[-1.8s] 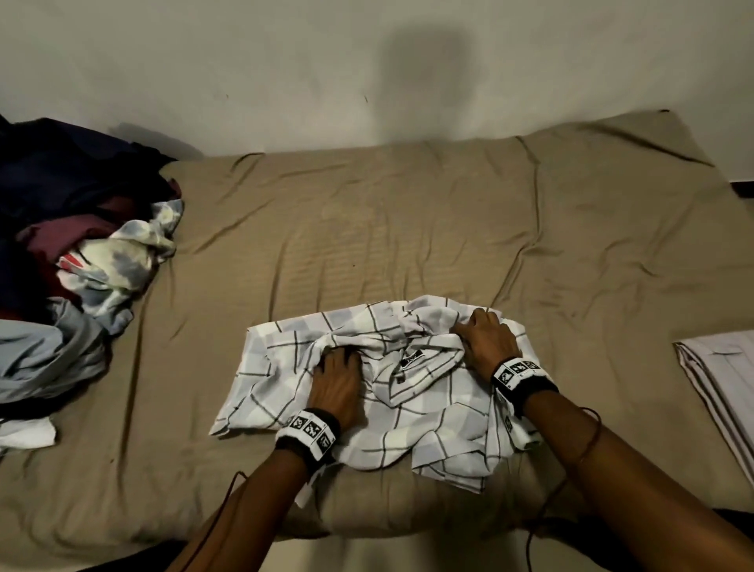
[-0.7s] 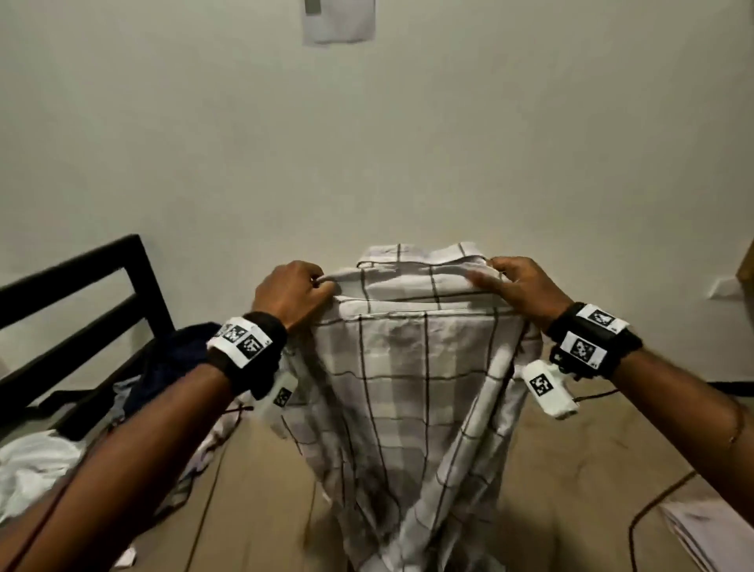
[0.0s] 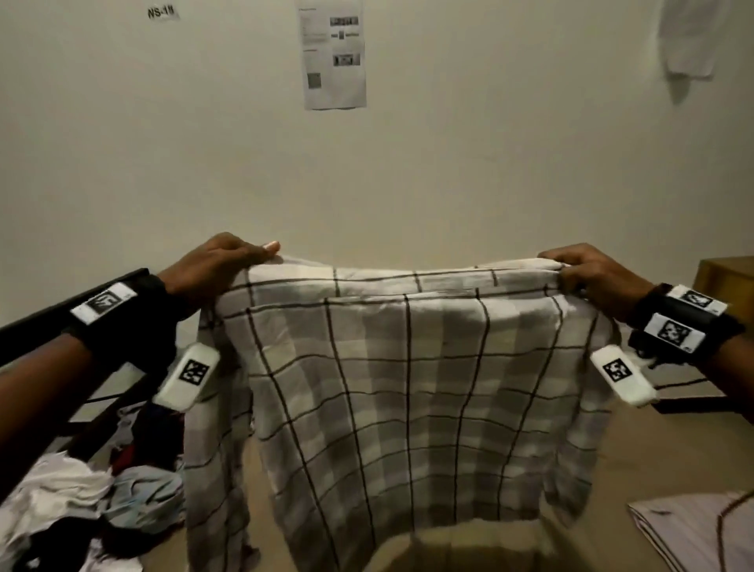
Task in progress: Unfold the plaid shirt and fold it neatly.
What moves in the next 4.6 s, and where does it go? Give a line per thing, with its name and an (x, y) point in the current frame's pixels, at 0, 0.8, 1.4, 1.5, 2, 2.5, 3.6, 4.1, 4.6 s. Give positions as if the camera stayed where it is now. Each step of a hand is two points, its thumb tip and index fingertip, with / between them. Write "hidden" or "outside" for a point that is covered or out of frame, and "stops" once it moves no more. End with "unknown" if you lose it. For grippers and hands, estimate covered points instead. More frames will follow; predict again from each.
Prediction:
white and grey plaid shirt: (412, 401) (405, 417) (433, 453) (432, 451) (424, 446) (419, 442) (428, 451) (427, 464) (427, 460)
left hand: (285, 243)/(280, 278) (312, 345)/(317, 336) (300, 518)/(272, 510) (293, 533)/(266, 522) (289, 550)/(262, 526) (212, 510)/(213, 499) (373, 534)/(362, 540) (368, 544)/(357, 540) (379, 537)/(369, 538)
right hand: (560, 289)/(552, 289) (496, 325)/(499, 322) (448, 561)/(440, 485) (449, 561)/(439, 484) (441, 561)/(439, 486) (445, 564)/(440, 488) (557, 516)/(563, 505) (617, 417)/(614, 419) (517, 545)/(513, 524)

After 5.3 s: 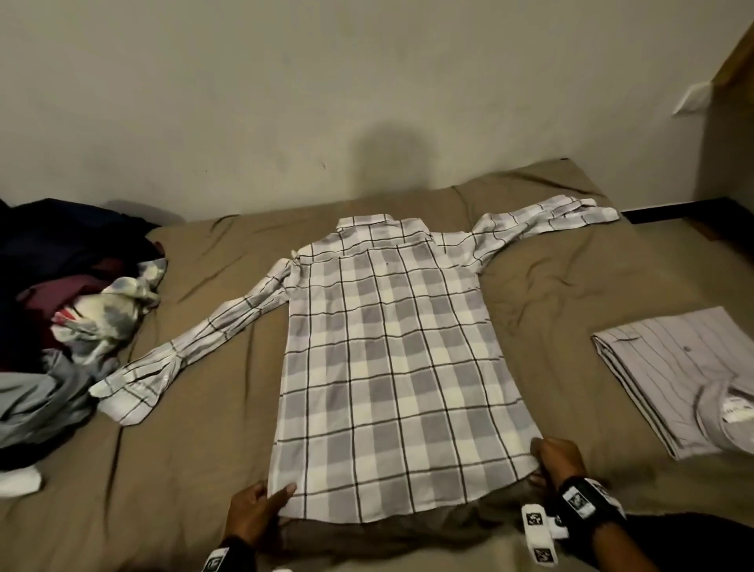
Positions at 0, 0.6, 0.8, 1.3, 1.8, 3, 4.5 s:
white and grey plaid shirt: (389, 360) (391, 361) (390, 363) (387, 353) (385, 342) (384, 328) (364, 333)
left hand: (300, 486)/(289, 492) (290, 511)/(270, 528) (301, 499)/(274, 464) (331, 468)/(300, 433) (382, 383)/(354, 340) (374, 304)/(353, 266) (146, 358)/(144, 346)
right hand: (530, 452)/(532, 459) (546, 457)/(552, 469) (525, 471)/(546, 443) (486, 437)/(505, 405) (414, 369)/(424, 330) (395, 294)/(398, 253) (325, 392)/(324, 336)

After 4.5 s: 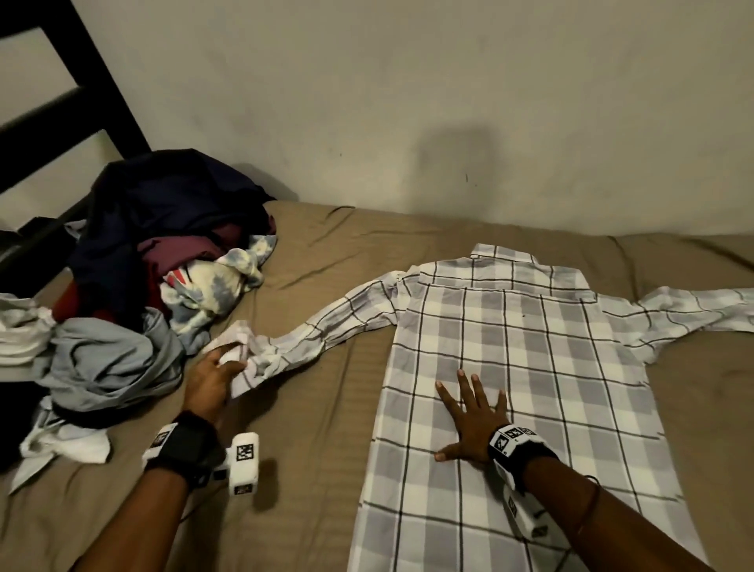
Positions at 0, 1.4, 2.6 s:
white and grey plaid shirt: (507, 407) (527, 451) (586, 465)
left hand: (250, 355)/(248, 338) (387, 569)/(369, 550) outside/(536, 515)
right hand: (434, 461)/(439, 383) (591, 438)/(611, 424) outside

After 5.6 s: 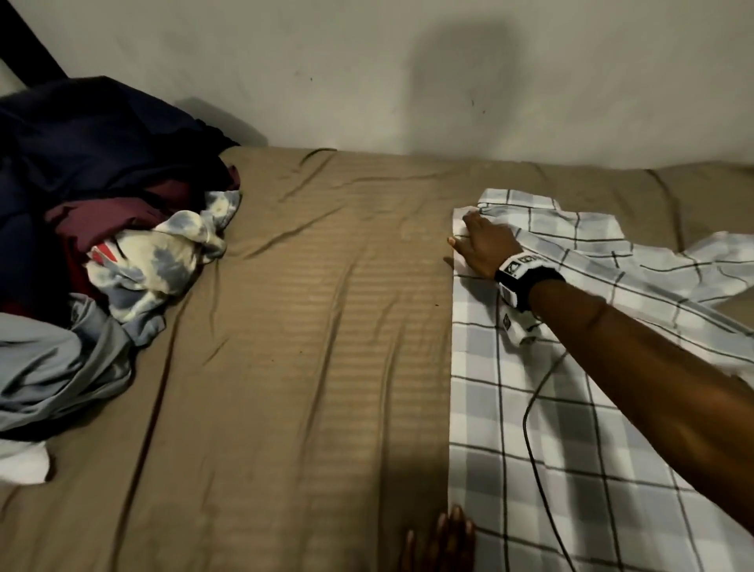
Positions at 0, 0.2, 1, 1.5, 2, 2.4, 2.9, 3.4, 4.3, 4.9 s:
white and grey plaid shirt: hidden hidden (604, 449) (665, 493) (646, 496) (637, 481) (630, 475) (617, 467) (615, 465) (580, 411)

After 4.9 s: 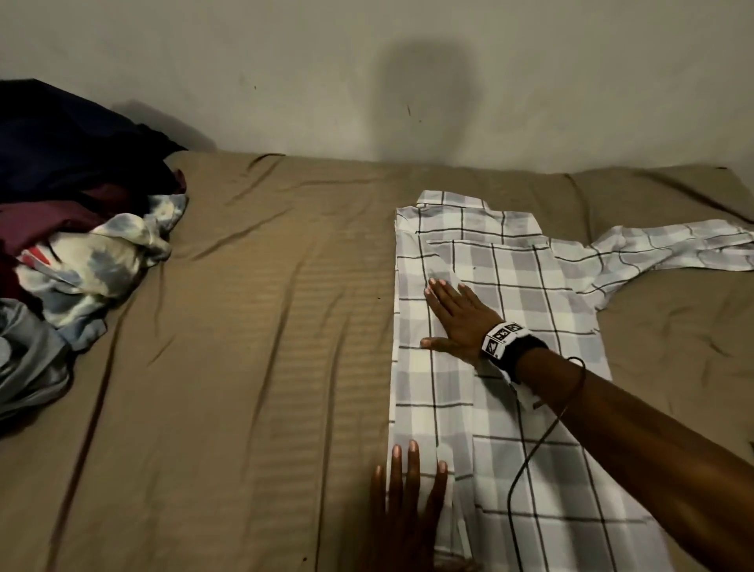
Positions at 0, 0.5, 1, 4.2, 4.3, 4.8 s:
white and grey plaid shirt: (501, 383) hidden hidden hidden hidden (484, 410)

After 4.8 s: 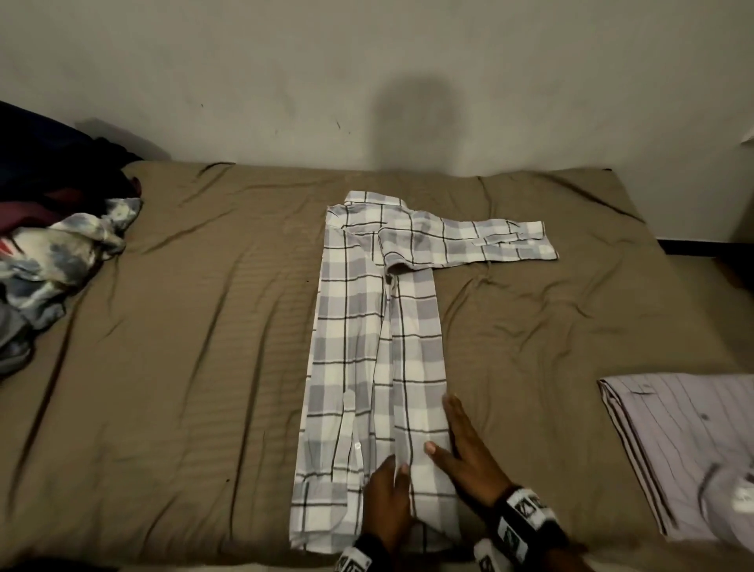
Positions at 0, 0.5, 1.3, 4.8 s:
left hand: (409, 458)/(402, 456) (413, 470)/(399, 457) (441, 463)/(442, 408) unknown
right hand: (426, 443)/(447, 396) (447, 557)/(442, 516) (416, 527)/(444, 472) unknown

